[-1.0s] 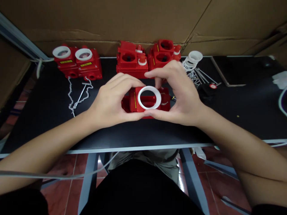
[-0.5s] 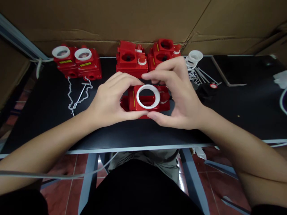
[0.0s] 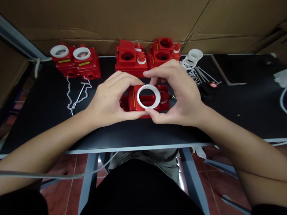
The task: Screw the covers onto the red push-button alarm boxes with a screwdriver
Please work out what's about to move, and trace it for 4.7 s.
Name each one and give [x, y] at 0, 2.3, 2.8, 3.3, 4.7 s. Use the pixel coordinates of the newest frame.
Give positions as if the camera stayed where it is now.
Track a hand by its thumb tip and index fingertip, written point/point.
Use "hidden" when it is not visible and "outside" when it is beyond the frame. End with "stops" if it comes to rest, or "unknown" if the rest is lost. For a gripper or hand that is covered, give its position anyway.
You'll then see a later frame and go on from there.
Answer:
white plastic ring: [148, 97] [199, 51] stops
red alarm box cover: [148, 99] [147, 97] [139, 79] [140, 101] [130, 82]
red alarm box base: [138, 110] [138, 110] [138, 110] [140, 111] [131, 92]
left hand: [150, 113]/[145, 93] [144, 112]/[144, 88] [135, 92]/[129, 68] [138, 111]/[132, 93] [127, 95]/[124, 73]

